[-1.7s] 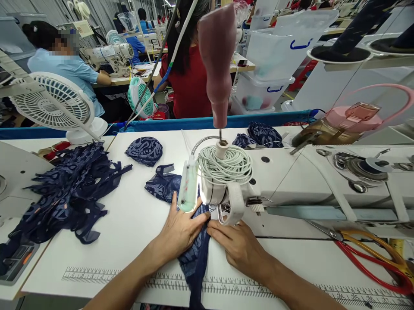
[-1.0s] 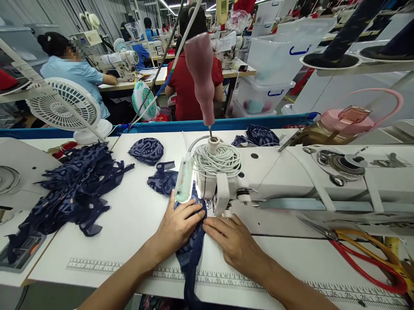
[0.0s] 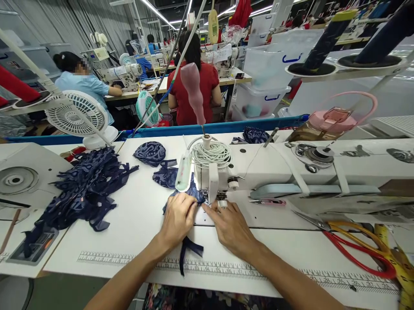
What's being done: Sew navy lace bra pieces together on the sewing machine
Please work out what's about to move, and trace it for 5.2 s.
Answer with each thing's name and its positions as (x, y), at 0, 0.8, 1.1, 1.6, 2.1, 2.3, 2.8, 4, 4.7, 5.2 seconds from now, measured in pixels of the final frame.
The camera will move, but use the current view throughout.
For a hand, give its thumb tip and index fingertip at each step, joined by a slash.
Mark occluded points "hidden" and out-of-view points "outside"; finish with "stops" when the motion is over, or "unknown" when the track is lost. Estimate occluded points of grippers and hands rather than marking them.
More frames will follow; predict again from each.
navy lace bra piece: (189, 196) (190, 200) (190, 200) (193, 199) (190, 199) (189, 199) (179, 218) (201, 217) (195, 221) (195, 220)
pink thread snips: (270, 202) hidden hidden hidden hidden hidden hidden (220, 215) (203, 215) (202, 214)
left hand: (194, 203)/(196, 207) (203, 220)/(206, 209) (203, 219)/(206, 209) (204, 216)/(206, 208) (200, 207)/(203, 202) (201, 207)/(203, 201) (186, 205)/(191, 201) (199, 207)/(200, 211) (195, 209)/(196, 213) (197, 210)/(197, 215)
right hand: (221, 216)/(205, 206) (222, 222)/(204, 216) (225, 220)/(205, 212) (226, 218)/(207, 209) (227, 218)/(207, 208) (226, 216)/(207, 208) (265, 206)/(255, 197) (223, 220)/(219, 215) (210, 221)/(208, 216) (209, 220)/(208, 217)

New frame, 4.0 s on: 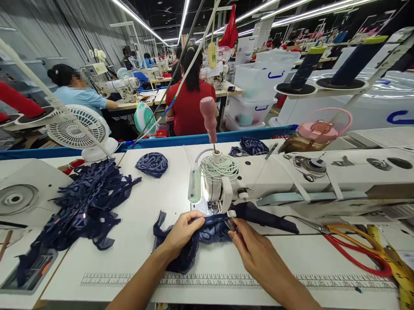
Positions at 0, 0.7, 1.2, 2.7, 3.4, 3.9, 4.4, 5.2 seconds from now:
navy lace bra piece: (210, 229) (205, 233) (205, 232) (212, 237) (206, 237) (207, 236) (207, 235) (215, 235)
pink thread snips: (232, 226) (216, 227) (214, 226) (229, 224) (219, 230) (220, 228) (219, 228) (253, 205)
left hand: (208, 218)/(208, 223) (204, 220)/(205, 225) (206, 222)/(206, 227) (211, 227)/(208, 232) (210, 227)/(212, 226) (211, 226)/(213, 225) (211, 224)/(214, 226) (210, 229)/(204, 233)
right hand: (233, 231)/(228, 226) (220, 232)/(217, 227) (218, 231)/(216, 228) (221, 225)/(230, 235) (223, 234)/(222, 237) (223, 233)/(222, 236) (221, 233)/(220, 234) (252, 207)/(257, 211)

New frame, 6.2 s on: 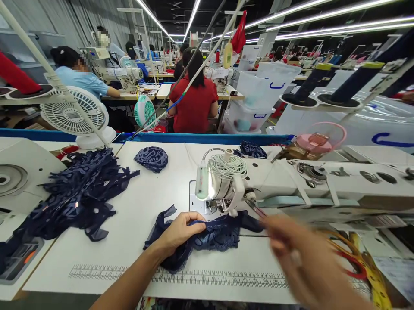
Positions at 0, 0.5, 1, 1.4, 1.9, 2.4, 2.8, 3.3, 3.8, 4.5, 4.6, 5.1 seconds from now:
pink-handled awl: (222, 187) (220, 238) (219, 239) (218, 239) (218, 239) (217, 238) (216, 239) (220, 238) (220, 239) (218, 238) (220, 239) (226, 228)
left hand: (208, 226)/(206, 228) (207, 222)/(207, 226) (208, 222)/(207, 227) (208, 221)/(207, 228) (209, 217)/(207, 227) (209, 218)/(208, 227) (209, 218)/(207, 227) (209, 217)/(211, 224) (209, 217)/(211, 222) (211, 219)/(207, 229) (211, 219)/(207, 229) (213, 225)/(211, 233)

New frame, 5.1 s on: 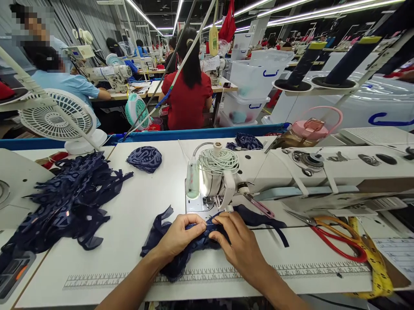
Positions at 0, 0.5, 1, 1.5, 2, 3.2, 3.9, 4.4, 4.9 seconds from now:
navy lace bra piece: (207, 234) (210, 234) (211, 228) (208, 227) (208, 225) (209, 226) (210, 225) (218, 224) (217, 232)
pink-handled awl: (223, 226) (236, 224) (233, 230) (232, 240) (226, 251) (226, 253) (229, 236) (222, 239) (286, 213)
left hand: (209, 224)/(208, 231) (209, 224)/(206, 233) (202, 235)/(205, 246) (204, 239)/(210, 246) (205, 240)/(211, 241) (208, 241)/(213, 244) (213, 240)/(214, 236) (221, 244)/(219, 253) (212, 225)/(209, 236)
right hand: (216, 230)/(215, 224) (231, 223)/(227, 230) (233, 231)/(226, 236) (232, 238)/(232, 257) (227, 251)/(231, 274) (228, 254)/(234, 275) (231, 235)/(238, 253) (227, 240)/(230, 252) (273, 204)/(278, 213)

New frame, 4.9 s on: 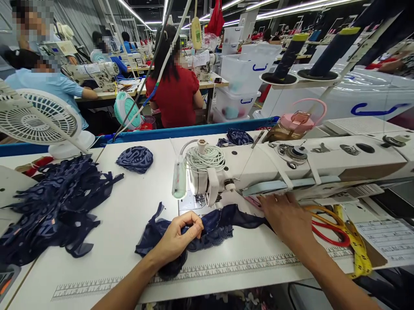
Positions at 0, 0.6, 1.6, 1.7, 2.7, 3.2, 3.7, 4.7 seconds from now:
navy lace bra piece: (207, 229) (204, 229) (197, 233) (196, 234) (190, 249) (203, 281) outside (205, 231)
pink thread snips: (254, 201) (253, 203) (264, 207) stops
left hand: (202, 223)/(200, 233) (199, 222)/(199, 229) (192, 218)/(191, 225) (190, 215)/(191, 221) (201, 238)/(197, 244) unknown
right hand: (262, 197)/(267, 205) (259, 213)/(254, 211) (219, 213)/(227, 220) (228, 206)/(237, 212) (219, 261)/(218, 265) unknown

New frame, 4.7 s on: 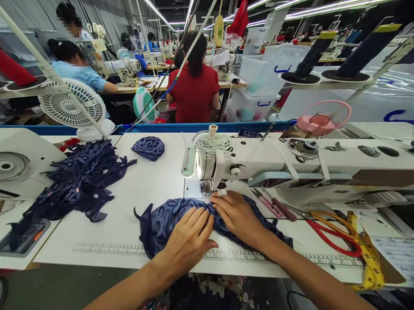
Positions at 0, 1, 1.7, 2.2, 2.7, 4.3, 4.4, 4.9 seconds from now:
navy lace bra piece: (207, 217) (204, 219) (202, 219) (205, 221) (208, 230) (227, 253) (226, 253) (227, 247)
red and yellow scissors: (323, 226) (323, 226) (323, 226) (323, 226) (323, 226) hidden (309, 290) (273, 285)
left hand: (219, 246)/(215, 222) (200, 210)/(204, 206) (214, 247)/(214, 224) (205, 226)/(211, 215) (209, 219)/(201, 225) (228, 277)/(226, 277) (229, 278)/(225, 275) (228, 273)/(224, 273)
right hand: (217, 207)/(210, 202) (208, 206)/(206, 205) (204, 200)/(206, 203) (216, 207)/(211, 205) (283, 208)/(273, 203) unknown

